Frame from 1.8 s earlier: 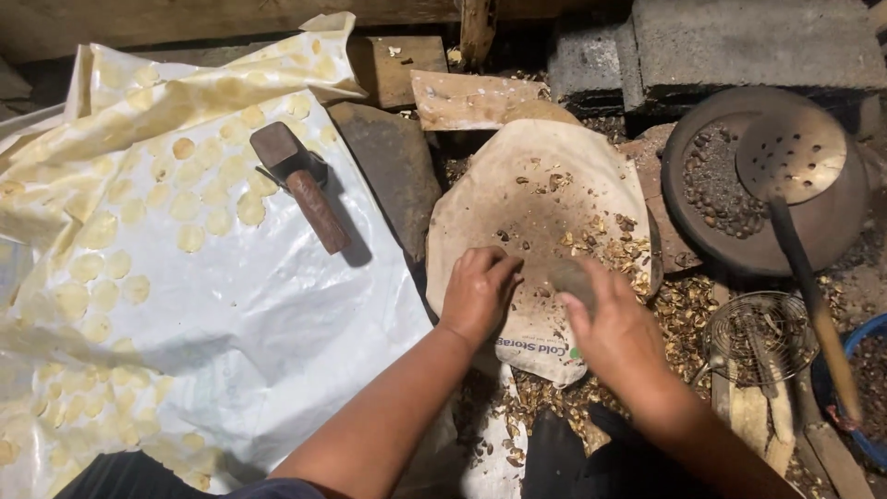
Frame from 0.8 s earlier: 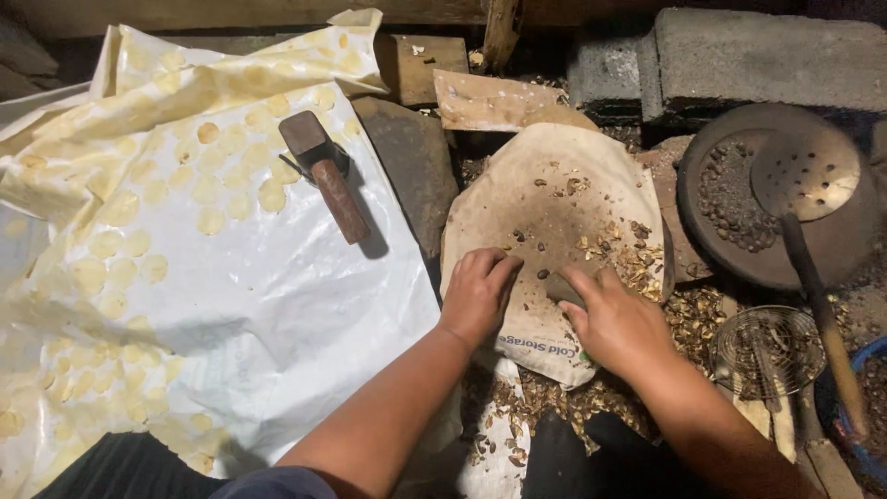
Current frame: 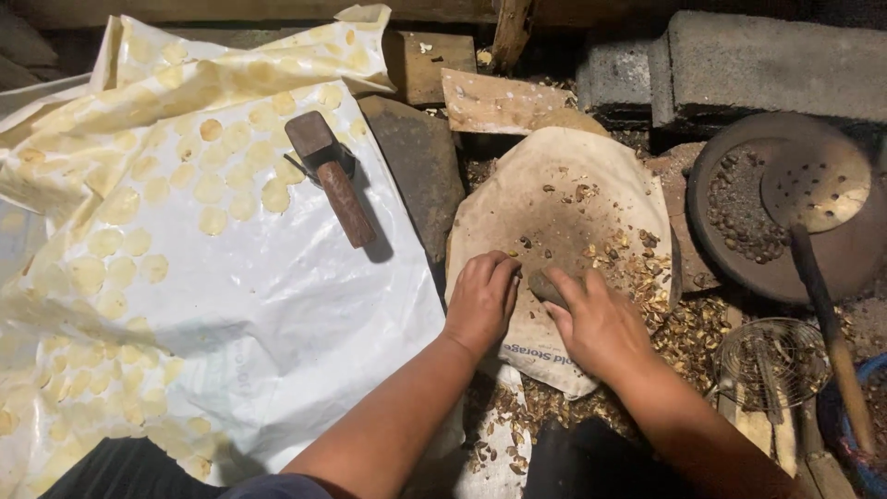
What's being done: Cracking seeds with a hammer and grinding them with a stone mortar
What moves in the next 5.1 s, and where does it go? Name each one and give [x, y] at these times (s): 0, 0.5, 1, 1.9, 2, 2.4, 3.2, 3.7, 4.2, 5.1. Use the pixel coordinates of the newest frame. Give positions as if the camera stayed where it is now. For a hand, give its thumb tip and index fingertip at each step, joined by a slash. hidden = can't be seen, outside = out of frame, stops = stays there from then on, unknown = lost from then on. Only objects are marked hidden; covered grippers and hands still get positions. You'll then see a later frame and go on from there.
round grey stone: [550, 287] [550, 281] [560, 274] [559, 268] [561, 271] [567, 291] [550, 267] [568, 279] [581, 281] [618, 262]
left hand: [519, 278]/[520, 264] [526, 280]/[519, 273] [517, 287]/[516, 270] [510, 283]/[512, 267] [509, 280]/[512, 265] [525, 278]/[526, 271] [503, 274]/[503, 270] [521, 280]/[514, 256] [520, 280]/[518, 272] [528, 277]/[531, 265]
right hand: [556, 305]/[557, 270] [549, 304]/[553, 273] [550, 291]/[561, 260] [548, 280]/[561, 248] [546, 285]/[559, 253] [568, 314]/[578, 280] [542, 278]/[560, 252] [566, 301]/[577, 266] [578, 296]/[588, 262] [609, 283]/[619, 242]

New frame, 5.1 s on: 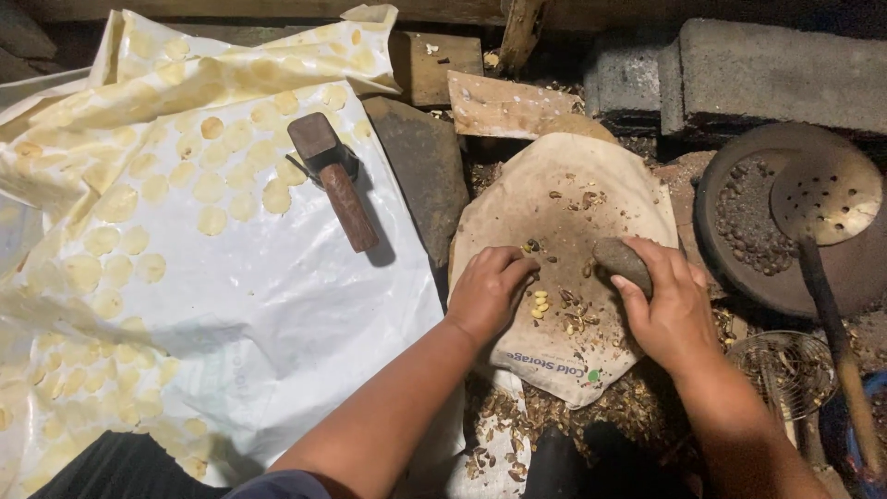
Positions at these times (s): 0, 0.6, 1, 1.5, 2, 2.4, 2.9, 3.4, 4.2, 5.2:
round grey stone: [622, 262] [591, 254] [583, 254] [564, 254] [532, 266] [542, 268] [536, 270] [533, 271] [537, 274] [592, 212]
left hand: [531, 276]/[535, 263] [532, 273]/[527, 265] [524, 275]/[526, 263] [520, 268]/[518, 262] [508, 278]/[510, 259] [510, 272]/[510, 267] [500, 276]/[505, 262] [513, 268]/[504, 262] [511, 274]/[507, 231] [506, 279]/[492, 238]
right hand: [614, 283]/[624, 242] [590, 266]/[592, 235] [577, 276]/[588, 242] [565, 271]/[572, 239] [542, 283]/[545, 244] [549, 291]/[552, 259] [543, 286]/[547, 248] [534, 289]/[547, 260] [538, 293]/[543, 258] [590, 252]/[580, 208]

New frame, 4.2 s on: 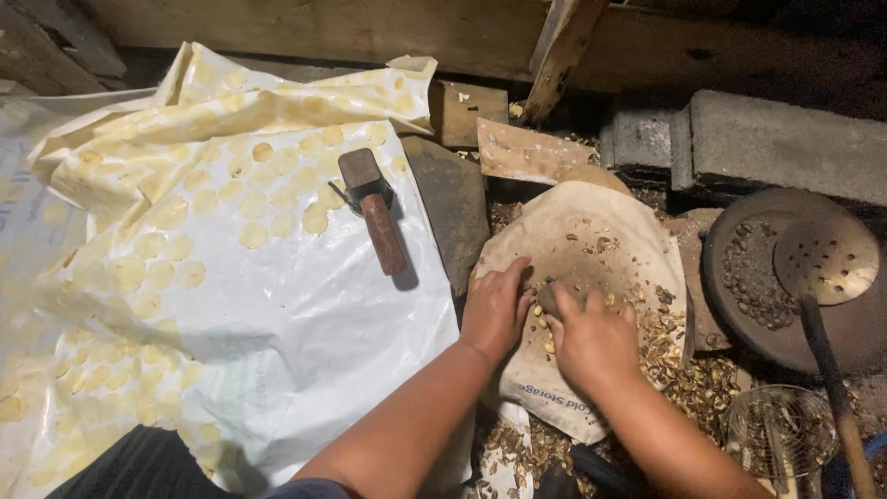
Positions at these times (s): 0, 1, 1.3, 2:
round grey stone: [553, 299] [609, 243] [616, 239] [616, 239]
left hand: [526, 298]/[525, 256] [521, 302]/[510, 262] [538, 302]/[541, 294] [510, 299]/[499, 299]
right hand: [552, 319]/[558, 285] [604, 282]/[596, 239] [568, 319]/[572, 318] [610, 321]/[607, 319]

